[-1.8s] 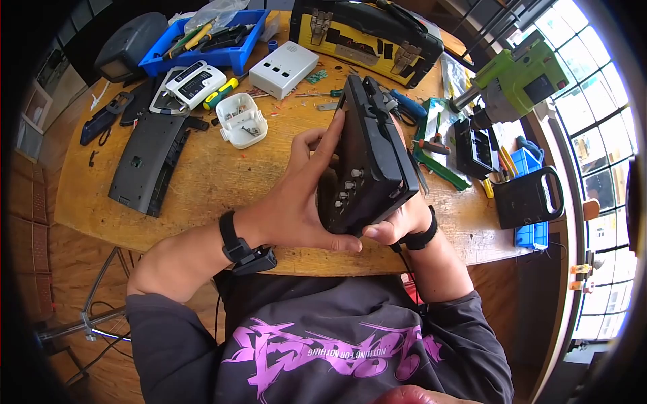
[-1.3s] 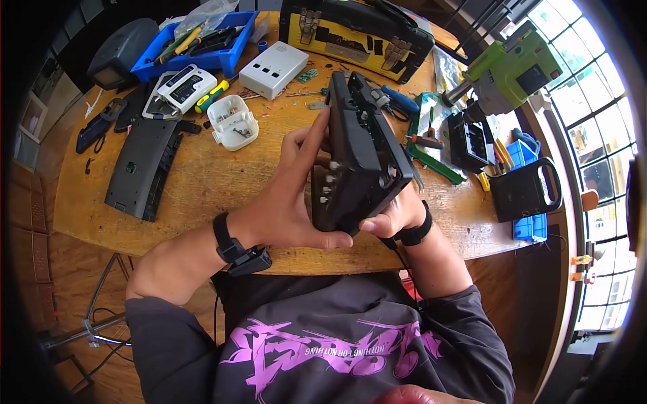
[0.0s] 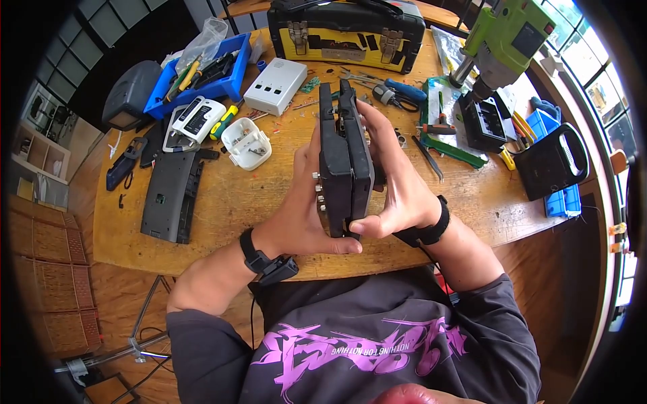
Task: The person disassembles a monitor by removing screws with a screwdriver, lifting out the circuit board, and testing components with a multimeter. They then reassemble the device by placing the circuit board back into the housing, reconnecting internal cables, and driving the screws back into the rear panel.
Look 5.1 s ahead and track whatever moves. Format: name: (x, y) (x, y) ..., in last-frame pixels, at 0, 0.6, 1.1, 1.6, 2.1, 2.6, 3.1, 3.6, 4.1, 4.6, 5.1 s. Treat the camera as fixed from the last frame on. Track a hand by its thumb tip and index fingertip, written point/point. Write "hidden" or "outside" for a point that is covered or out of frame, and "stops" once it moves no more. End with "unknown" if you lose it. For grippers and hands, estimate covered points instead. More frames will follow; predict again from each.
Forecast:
black monitor front half with screen: (332, 162) (337, 161) (332, 162) (344, 169) (347, 178) (347, 180) (321, 209) (326, 202) (322, 184) (314, 183) (323, 185)
black monitor rear housing with circuit board: (359, 154) (361, 153) (354, 157) (367, 165) (373, 174) (371, 178) (349, 209) (352, 199) (349, 184) (337, 181) (355, 181)
green and yellow screwdriver: hidden hidden (371, 170) (381, 179) (380, 187) (379, 197) (378, 206) (375, 209) (373, 203) (365, 212) (385, 189)
left hand: (361, 254)/(326, 137) (358, 248)/(345, 159) (361, 257)/(360, 169) (365, 259)/(333, 131) (365, 241)/(349, 150) (362, 235)/(349, 153) (357, 223)/(346, 146) (347, 207)/(343, 150) (310, 280)/(301, 117) (317, 271)/(288, 114) (345, 270)/(305, 118)
right hand: (354, 227)/(361, 102) (356, 227)/(360, 102) (350, 228)/(355, 104) (361, 249)/(361, 107) (364, 255)/(363, 112) (363, 257)/(365, 114) (357, 248)/(349, 150) (353, 238)/(335, 171) (355, 221)/(338, 175) (348, 213)/(341, 173) (370, 197)/(353, 112)

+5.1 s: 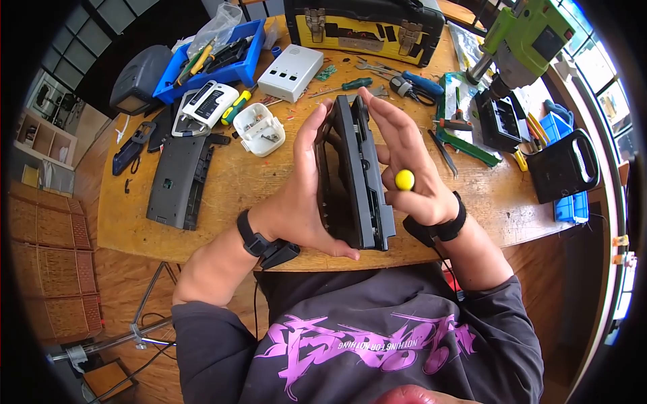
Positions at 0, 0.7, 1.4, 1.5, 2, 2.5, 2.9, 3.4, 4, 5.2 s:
black monitor front half with screen: (342, 174) (344, 178) (354, 180) (352, 178) (313, 168) (283, 163) (294, 153) (347, 174) (371, 167) (363, 157)
black monitor rear housing with circuit board: (374, 172) (374, 178) (382, 181) (388, 180) (391, 174) (396, 168) (439, 155) (412, 162) (434, 201) (399, 179)
green and yellow screwdriver: (404, 182) (402, 158) (406, 152) (409, 149) (426, 133) (444, 129) (490, 114) (452, 140) (440, 135) (422, 160)
left hand: (359, 263)/(326, 103) (362, 271)/(329, 105) (369, 260)/(339, 102) (367, 258)/(332, 100) (325, 225)/(276, 85) (206, 157)/(286, 82) (194, 115)/(285, 99) (274, 105)/(363, 146) (333, 128)/(367, 160) (369, 235)/(341, 97)
right hand: (388, 188)/(375, 100) (373, 157)/(371, 99) (370, 155)/(367, 101) (374, 150)/(371, 98) (398, 136)/(384, 91) (420, 136)/(399, 81) (483, 120)/(442, 64) (424, 144)/(412, 73) (415, 141)/(393, 85) (428, 221)/(377, 98)

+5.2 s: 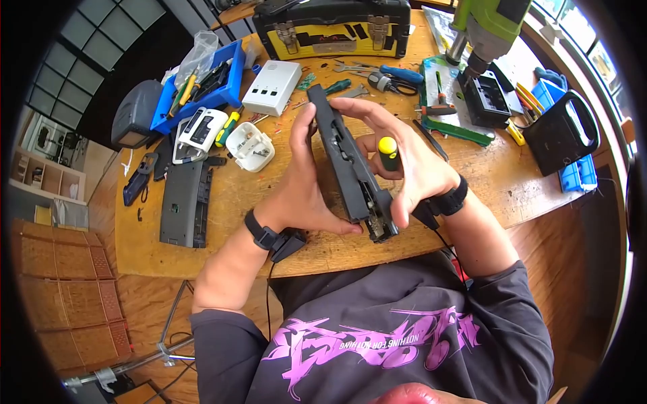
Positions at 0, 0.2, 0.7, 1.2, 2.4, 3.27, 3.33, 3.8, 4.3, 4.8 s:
black monitor front half with screen: (340, 160) (337, 159) (335, 170) (333, 176) (337, 178) (339, 180) (339, 180) (332, 179) (297, 173) (310, 143)
black monitor rear housing with circuit board: (368, 177) (363, 172) (354, 172) (348, 176) (351, 175) (350, 178) (350, 178) (343, 176) (303, 153) (309, 129)
green and yellow screwdriver: (388, 155) (382, 166) (368, 175) (363, 181) (367, 177) (366, 180) (365, 180) (368, 176) (398, 166) (401, 154)
left hand: (359, 233)/(309, 107) (357, 231)/(307, 107) (352, 238)/(306, 108) (350, 243)/(314, 119) (356, 254)/(324, 128) (359, 253)/(329, 120) (360, 251)/(334, 124) (359, 251)/(340, 137) (247, 162)/(285, 110) (236, 141)/(317, 121)
right hand: (397, 214)/(341, 102) (418, 260)/(339, 108) (387, 265)/(338, 102) (372, 266)/(333, 113) (371, 262)/(345, 101) (365, 254)/(339, 109) (364, 254)/(337, 111) (361, 255)/(337, 104) (365, 235)/(344, 140) (356, 155)/(355, 122)

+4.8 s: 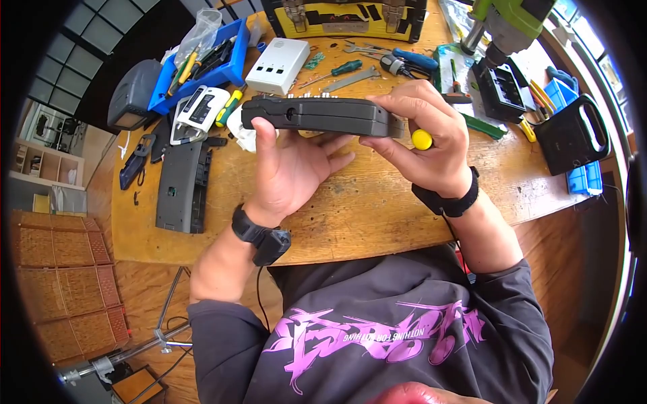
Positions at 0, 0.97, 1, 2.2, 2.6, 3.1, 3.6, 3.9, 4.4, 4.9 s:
black monitor front half with screen: (321, 123) (335, 128) (328, 125) (344, 126) (344, 134) (321, 111) (314, 107) (317, 110) (322, 103) (317, 104)
black monitor rear housing with circuit board: (321, 108) (337, 115) (330, 112) (336, 97) (331, 100) (353, 81) (354, 79) hidden hidden hidden
green and yellow screwdriver: (422, 140) (421, 123) (422, 118) (443, 110) (432, 115) (417, 127) (411, 124) (412, 113) (427, 116) (422, 120)
left hand: (239, 119)/(328, 101) (288, 139)/(276, 104) (275, 134)/(265, 102) (260, 126)/(265, 97) (267, 123)/(276, 103) (229, 108)/(265, 90) (221, 105)/(244, 88) (228, 102)/(256, 88) (276, 116)/(279, 88) (281, 131)/(281, 87)
right hand: (371, 139)/(374, 102) (378, 148)/(385, 95) (380, 146)/(385, 95) (389, 117)/(404, 90) (381, 127)/(389, 99) (374, 137)/(390, 120) (371, 130)/(380, 120) (373, 113)/(378, 117) (394, 81)/(389, 107) (394, 83)/(387, 103)

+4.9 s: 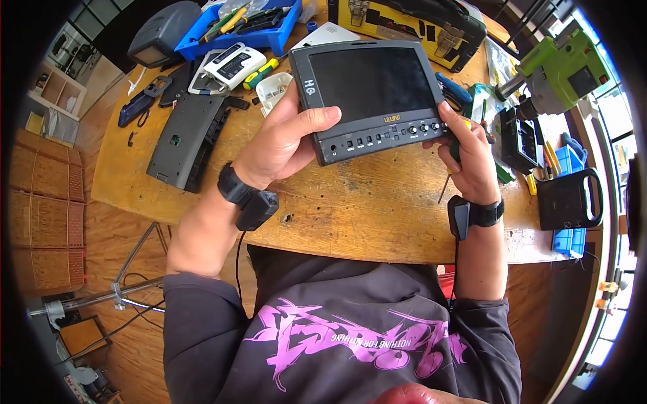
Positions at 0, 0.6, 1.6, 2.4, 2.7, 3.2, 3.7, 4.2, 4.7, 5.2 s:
black monitor front half with screen: (370, 98) (369, 104) (351, 128) hidden hidden hidden hidden hidden hidden hidden
black monitor rear housing with circuit board: hidden hidden (350, 137) (352, 181) (353, 177) (355, 177) (355, 177) (356, 177) (356, 177) (357, 182)
green and yellow screwdriver: (457, 146) (452, 151) (434, 196) (438, 138) (434, 139) (439, 139) (441, 138) (439, 137) (433, 135) (432, 136)
left hand: (337, 110)/(339, 69) (326, 95)/(324, 59) (311, 145)/(315, 85) (365, 125)/(365, 128) (344, 101)/(350, 120) (352, 121)/(351, 120) (353, 122)/(351, 122) (353, 120)/(351, 122) (357, 129)/(344, 115) (362, 153)/(360, 115)
right hand: (444, 104)/(430, 120) (442, 108)/(428, 127) (415, 129)/(402, 150) (413, 119)/(400, 140) (408, 128)/(404, 146) (411, 129)/(408, 150) (411, 130)/(409, 149) (410, 129)/(409, 149) (407, 130)/(410, 155) (404, 132)/(417, 134)

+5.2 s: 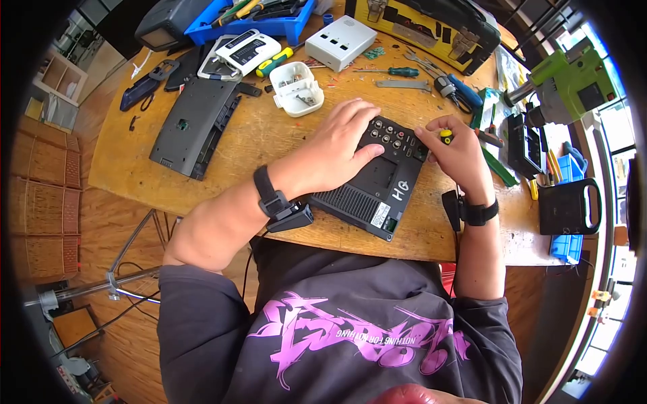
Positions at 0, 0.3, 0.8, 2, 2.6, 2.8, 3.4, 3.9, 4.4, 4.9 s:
black monitor rear housing with circuit board: (370, 177) (369, 176) (368, 176) (385, 173) (384, 167) (391, 169) stops
green and yellow screwdriver: (446, 136) (447, 139) (447, 138) (495, 133) (474, 118) (472, 117) (476, 112) (470, 105) (467, 105) (465, 106)
left hand: (378, 148)/(378, 110) (379, 149)/(378, 111) (380, 151)/(381, 115) (375, 154)/(336, 134) (374, 136)/(333, 126) (386, 164)/(386, 106) (381, 144)/(370, 116) (374, 130)/(365, 117) (308, 76)/(308, 63) (307, 86)/(303, 76)
right hand: (419, 130)/(430, 133) (419, 139)/(425, 140) (420, 144)/(428, 144) (491, 109)/(490, 101) (476, 104)/(472, 101) (477, 100)/(472, 103) (468, 102)/(468, 101) (470, 101)/(472, 93) stops

